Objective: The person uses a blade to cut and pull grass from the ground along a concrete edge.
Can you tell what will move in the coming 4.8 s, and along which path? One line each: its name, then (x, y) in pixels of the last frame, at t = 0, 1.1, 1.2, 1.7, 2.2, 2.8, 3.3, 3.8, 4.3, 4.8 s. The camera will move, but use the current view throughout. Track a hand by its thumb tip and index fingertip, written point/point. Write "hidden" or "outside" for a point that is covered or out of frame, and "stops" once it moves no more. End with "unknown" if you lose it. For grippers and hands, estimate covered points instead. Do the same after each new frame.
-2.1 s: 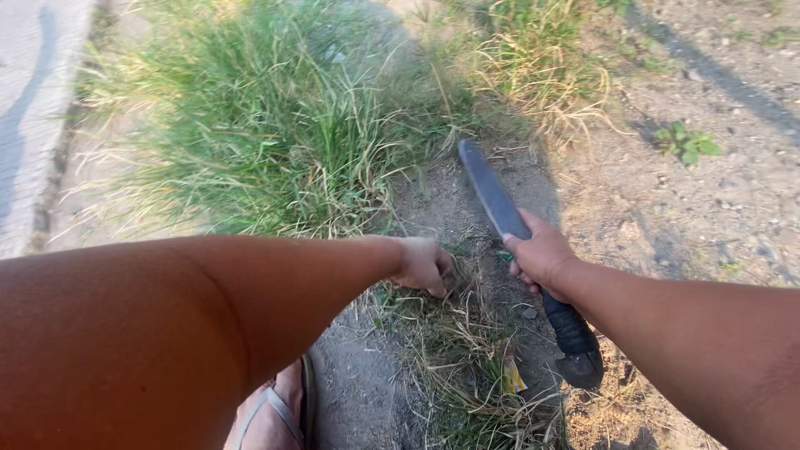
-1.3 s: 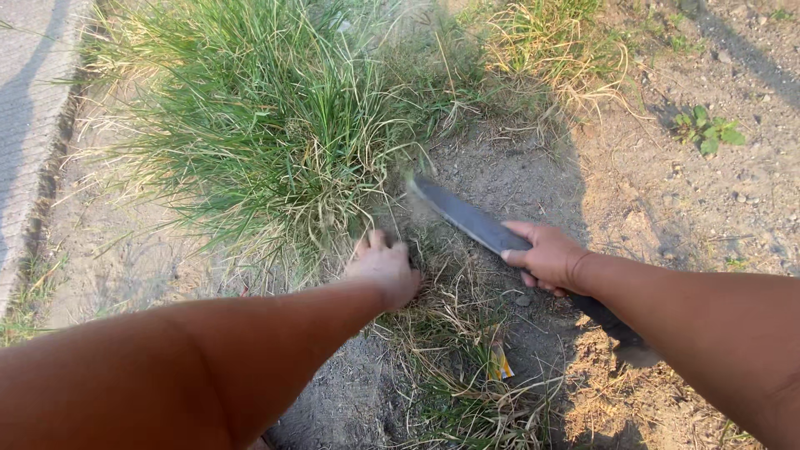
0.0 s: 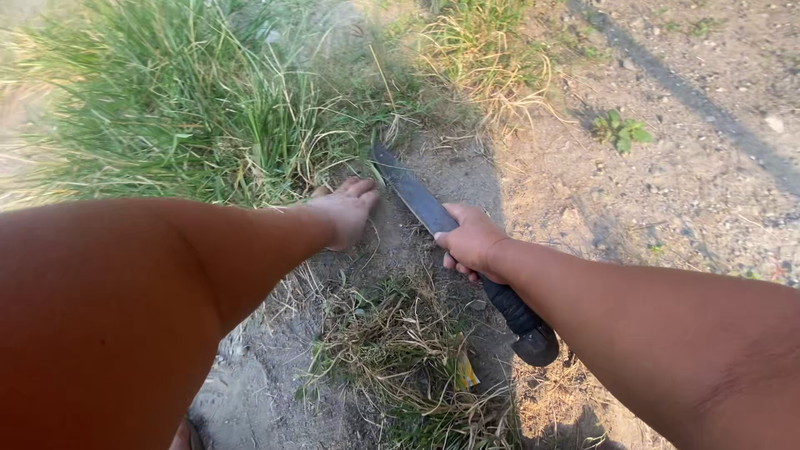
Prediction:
machete with black handle: (462, 250) (437, 297) (428, 314) (437, 308) (446, 248) (412, 290) (445, 258) (447, 293) (467, 296) (468, 350)
bunch of green and dry grass: (300, 169) (315, 245) (311, 246) (311, 249) (308, 240) (309, 241) (306, 240) (286, 243) (268, 256) (264, 244)
left hand: (340, 220)/(377, 189) (331, 188)/(330, 184) (327, 185)/(333, 181) (338, 197)/(359, 174) (334, 186)/(318, 184) (335, 184)/(319, 186) (335, 189)/(332, 187) (328, 204)/(314, 194) (290, 244)/(296, 251) (331, 214)/(329, 207)
right hand: (438, 238)/(433, 217) (416, 287)/(426, 233) (399, 309)/(405, 259) (410, 305)/(409, 255) (430, 232)/(465, 188) (388, 287)/(391, 230) (421, 241)/(436, 192) (417, 279)/(437, 232) (445, 277)/(471, 223) (442, 333)/(456, 276)

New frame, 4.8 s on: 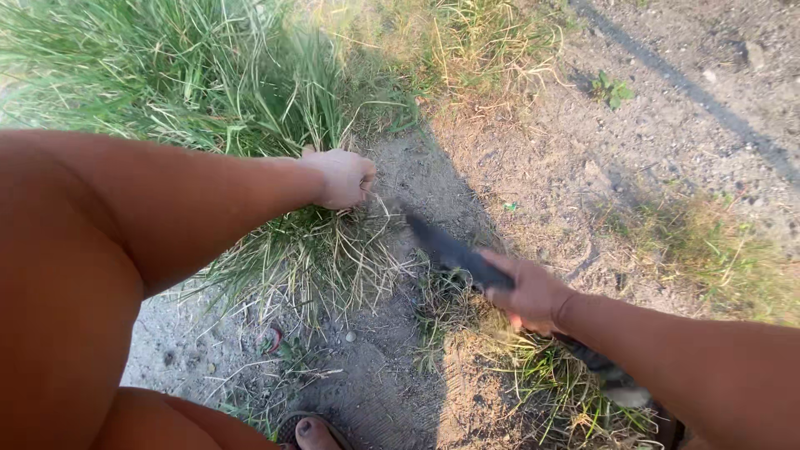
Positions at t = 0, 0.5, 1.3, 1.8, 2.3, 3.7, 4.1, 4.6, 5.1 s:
machete with black handle: (515, 294) (525, 247) (487, 263) (480, 282) (477, 284) (486, 223) (473, 236) (474, 285) (492, 267)
bunch of green and dry grass: (319, 231) (331, 254) (346, 232) (353, 231) (326, 241) (536, 296) (473, 406) stops
green grass tuft with pale stems: hidden hidden hidden hidden hidden hidden (515, 243) (507, 323) (426, 396)
left hand: (366, 199)/(360, 194) (403, 238)/(389, 203) (352, 208)/(346, 210) (365, 219)/(360, 210) (312, 235)/(330, 233) (485, 276)/(471, 278) (420, 263)/(412, 218) (391, 266)/(382, 258) (365, 264)/(387, 227)
right hand: (493, 284)/(490, 237) (499, 241)/(505, 199) (466, 263)/(462, 220) (464, 279)/(451, 240) (457, 289)/(431, 248) (469, 207)/(468, 196) (458, 222)/(450, 198) (451, 287)/(423, 255) (469, 256)/(461, 225)

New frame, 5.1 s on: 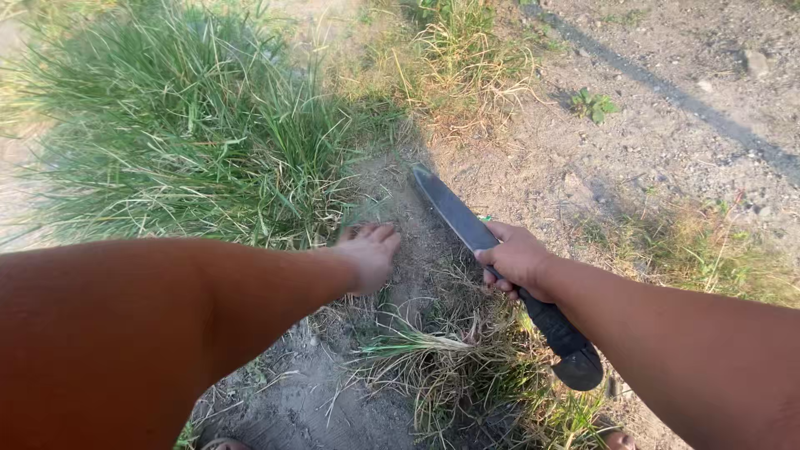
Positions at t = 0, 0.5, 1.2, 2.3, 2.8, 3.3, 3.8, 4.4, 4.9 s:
machete with black handle: (502, 269) (468, 306) (471, 315) (477, 291) (489, 303) (481, 289) (485, 275) (468, 282) (492, 292)
clump of long green grass: hidden (302, 247) (309, 252) (313, 251) (317, 258) (324, 240) (319, 245) (314, 233) (308, 257)
left hand: (378, 263)/(400, 229) (321, 209)/(324, 208) (402, 241)/(402, 227) (343, 217)/(340, 215) (404, 243)/(415, 240) (346, 198)/(350, 191) (352, 199)/(349, 190) (346, 198)/(338, 200) (338, 230)/(363, 222)
right hand: (479, 256)/(473, 228) (442, 295)/(436, 263) (440, 308)/(434, 268) (451, 273)/(460, 232) (468, 281)/(473, 247) (462, 277)/(463, 233) (458, 263)/(456, 219) (446, 263)/(449, 218) (464, 281)/(462, 237)

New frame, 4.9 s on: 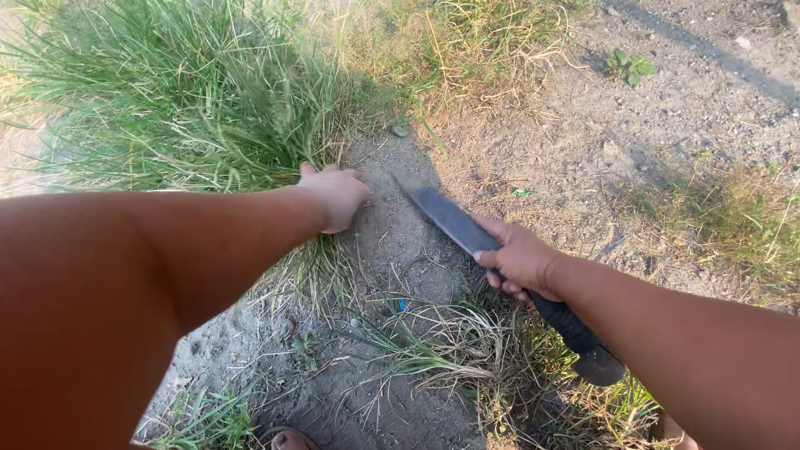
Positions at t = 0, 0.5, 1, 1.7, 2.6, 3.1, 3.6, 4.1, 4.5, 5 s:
machete with black handle: (506, 269) (490, 279) (496, 244) (467, 291) (494, 265) (472, 230) (457, 253) (477, 193) (475, 195) (473, 254)
clump of long green grass: (315, 244) (310, 242) (307, 236) (308, 237) (314, 244) (310, 228) (334, 226) (330, 221) (334, 221) (338, 221)
left hand: (343, 215)/(368, 205) (331, 205)/(342, 197) (332, 203)/(331, 200) (329, 198)/(333, 199) (334, 203)/(336, 195) (333, 193)/(328, 191) (364, 177)/(382, 149) (342, 161)/(342, 161) (338, 167)/(340, 162) (351, 173)/(348, 170)
right hand: (477, 259)/(472, 215) (461, 271)/(449, 226) (471, 241)/(467, 195) (435, 284)/(423, 237) (464, 257)/(452, 215) (450, 220)/(454, 179) (431, 244)/(427, 219) (461, 188)/(480, 141) (455, 193)/(459, 148) (449, 223)/(448, 178)

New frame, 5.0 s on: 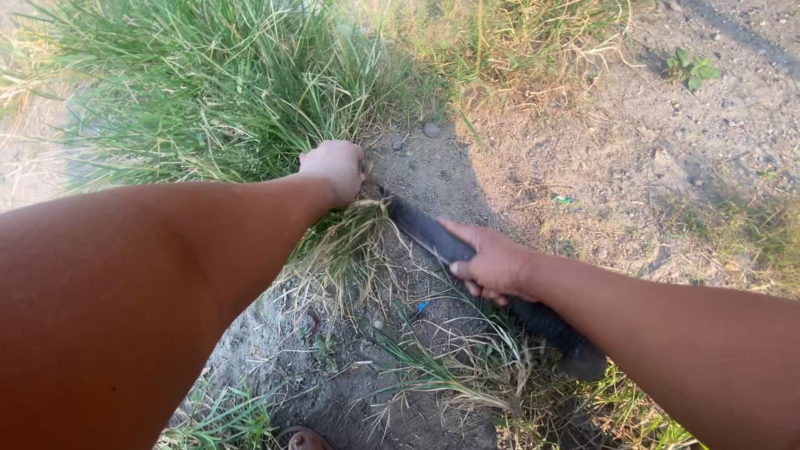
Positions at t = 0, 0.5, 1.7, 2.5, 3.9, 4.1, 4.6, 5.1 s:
machete with black handle: (488, 278) (501, 289) (524, 289) (516, 307) (518, 269) (486, 299) (498, 297) (485, 315)
clump of long green grass: (344, 231) (344, 229) (319, 241) (315, 255) (322, 236) (322, 237) (328, 256) (315, 256)
left hand: (359, 179)/(356, 175) (362, 175)/(354, 165) (371, 208)/(355, 184) (352, 217)/(359, 191) (333, 193)/(339, 193) (336, 191)/(338, 194) (366, 236)/(360, 200) (340, 201)/(347, 194)
right hand: (463, 243)/(464, 192) (471, 284)/(457, 233) (497, 287)/(495, 267) (503, 311)/(485, 287) (488, 277)/(474, 232) (462, 275)/(463, 227) (471, 296)/(452, 247) (451, 310)/(436, 253)

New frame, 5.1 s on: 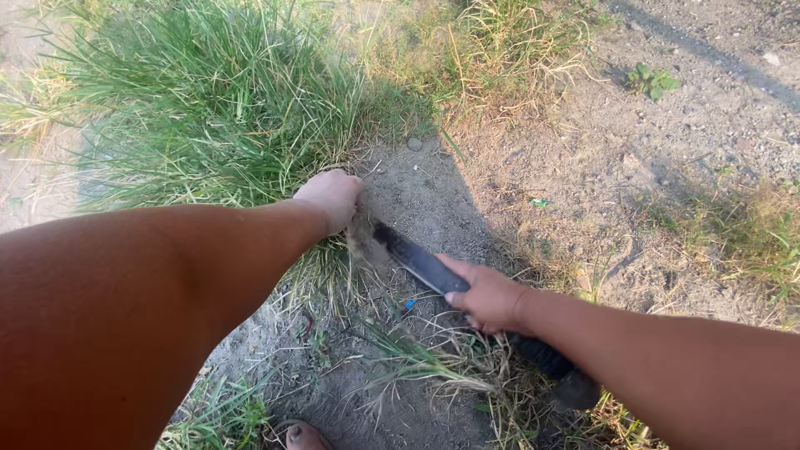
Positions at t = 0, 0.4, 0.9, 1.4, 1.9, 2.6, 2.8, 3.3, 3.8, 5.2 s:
machete with black handle: (481, 306) (475, 312) (492, 290) (501, 229) (499, 213) (468, 255) (483, 216) (479, 210) (467, 252) (506, 267)
clump of long green grass: (325, 256) (325, 258) (325, 256) (315, 245) (317, 249) (325, 246) (325, 244) (329, 247) (334, 249) (305, 235)
left hand: (349, 206)/(355, 199) (351, 210)/(352, 202) (345, 208)/(341, 199) (340, 199)/(334, 199) (339, 199)/(335, 196) (338, 203)/(343, 196) (331, 189)/(334, 186) (328, 205)/(328, 202) (331, 202)/(332, 201) (328, 196)/(307, 196)
right hand: (449, 301)/(436, 251) (455, 283)/(454, 238) (468, 294)/(454, 248) (473, 244)/(468, 200) (472, 206)/(480, 172) (446, 256)/(443, 214) (470, 194)/(478, 166) (467, 193)/(472, 160) (435, 243)/(426, 212) (472, 255)/(463, 223)

